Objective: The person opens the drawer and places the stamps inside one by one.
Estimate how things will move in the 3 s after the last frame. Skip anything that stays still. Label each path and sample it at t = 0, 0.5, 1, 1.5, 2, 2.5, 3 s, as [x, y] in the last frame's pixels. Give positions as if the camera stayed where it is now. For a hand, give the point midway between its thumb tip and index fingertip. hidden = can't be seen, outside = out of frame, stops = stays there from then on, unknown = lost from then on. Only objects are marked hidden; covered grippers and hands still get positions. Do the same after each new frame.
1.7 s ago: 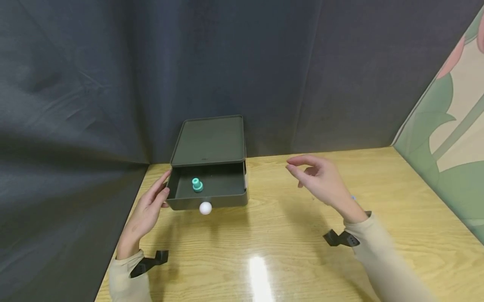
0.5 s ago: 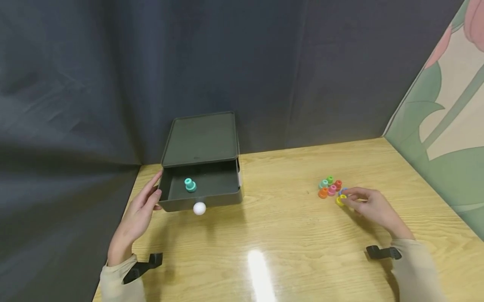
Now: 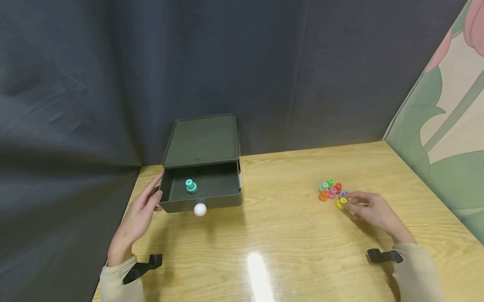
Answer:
yellow stamp: [341, 203] [341, 202] [341, 195] [338, 186] [327, 182] [312, 174] [296, 168]
right hand: [348, 201] [349, 200] [350, 192] [346, 184] [335, 180] [320, 172] [303, 167]

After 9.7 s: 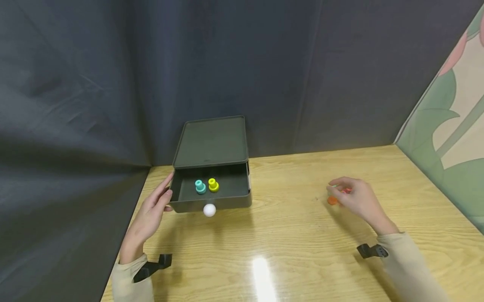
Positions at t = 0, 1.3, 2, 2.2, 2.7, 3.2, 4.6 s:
orange stamp: [333, 200] [332, 200] [331, 197] [329, 193] [328, 184] [321, 179] [275, 163]
right hand: [333, 186] [336, 198] [337, 196] [335, 192] [333, 185] [326, 180] [282, 164]

